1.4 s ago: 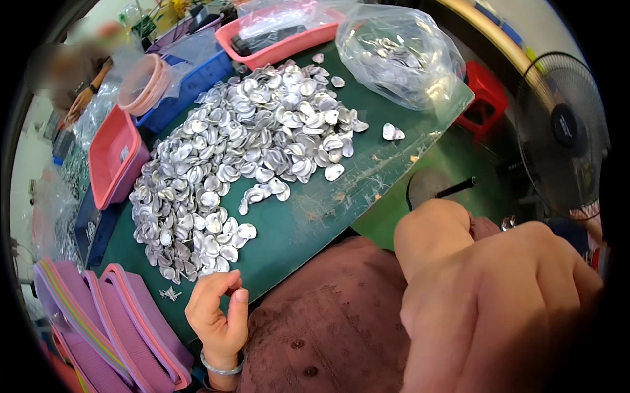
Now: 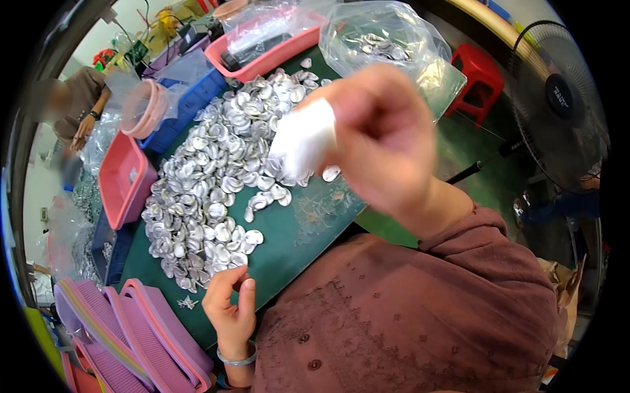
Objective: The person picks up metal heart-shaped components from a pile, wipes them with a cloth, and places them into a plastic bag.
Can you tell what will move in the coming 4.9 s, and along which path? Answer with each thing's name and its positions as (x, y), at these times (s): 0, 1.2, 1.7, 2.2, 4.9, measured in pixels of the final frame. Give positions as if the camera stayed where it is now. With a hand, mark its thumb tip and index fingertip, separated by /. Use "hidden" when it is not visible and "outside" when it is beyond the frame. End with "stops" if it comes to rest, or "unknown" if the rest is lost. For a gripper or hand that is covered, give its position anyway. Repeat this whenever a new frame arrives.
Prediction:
small white cloth: (303, 140) hidden outside (361, 4) hidden
left hand: (250, 279)/(244, 271) (270, 262)/(266, 252) (251, 254)/(248, 246) (227, 262)/(223, 254) unknown

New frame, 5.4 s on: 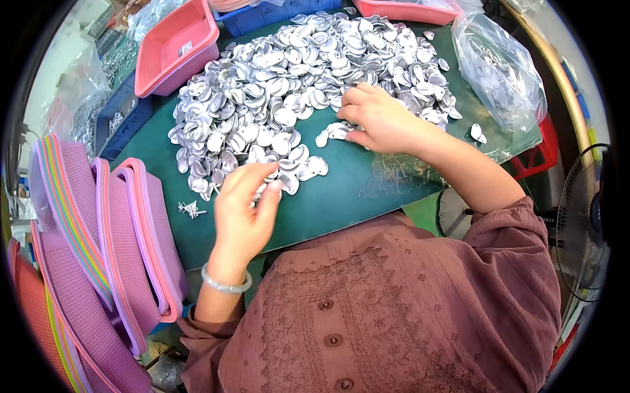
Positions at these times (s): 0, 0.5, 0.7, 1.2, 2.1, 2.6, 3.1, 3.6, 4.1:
silver heart-shaped metal piece: hidden (323, 129) (304, 133) (294, 139) (299, 140) (301, 145) (302, 145) (299, 146) (271, 177)
left hand: (274, 185)/(273, 169) (298, 140)/(301, 129) (284, 142)/(293, 135) (278, 143)/(286, 135) (284, 148)/(294, 142) (284, 149)/(293, 147) (288, 149)/(297, 143) (282, 150)/(291, 144) (261, 157)/(272, 154)
right hand: (351, 136)/(345, 120) (336, 137)/(326, 117) (319, 142)/(304, 121) (316, 140)/(294, 117) (312, 136)/(306, 137) (312, 134)/(306, 140) (312, 136)/(311, 144) (318, 134)/(313, 138) (331, 174)/(322, 155)

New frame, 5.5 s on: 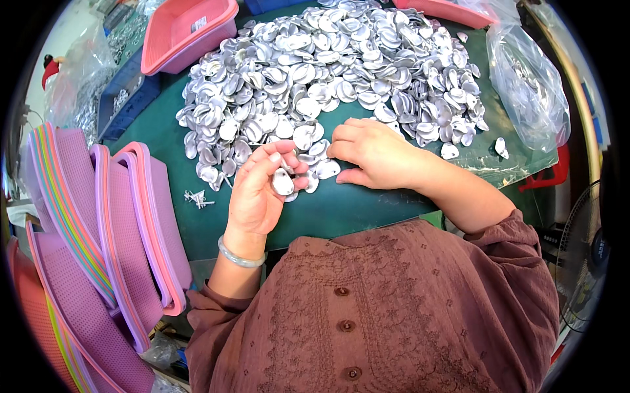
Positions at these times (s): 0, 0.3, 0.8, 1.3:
left hand: (275, 157)/(291, 146) (277, 163)/(290, 152) (282, 166)/(291, 152) (289, 167)/(300, 156)
right hand: (344, 176)/(341, 157) (342, 176)/(347, 159) (339, 175)/(340, 162) (339, 158)/(341, 158)

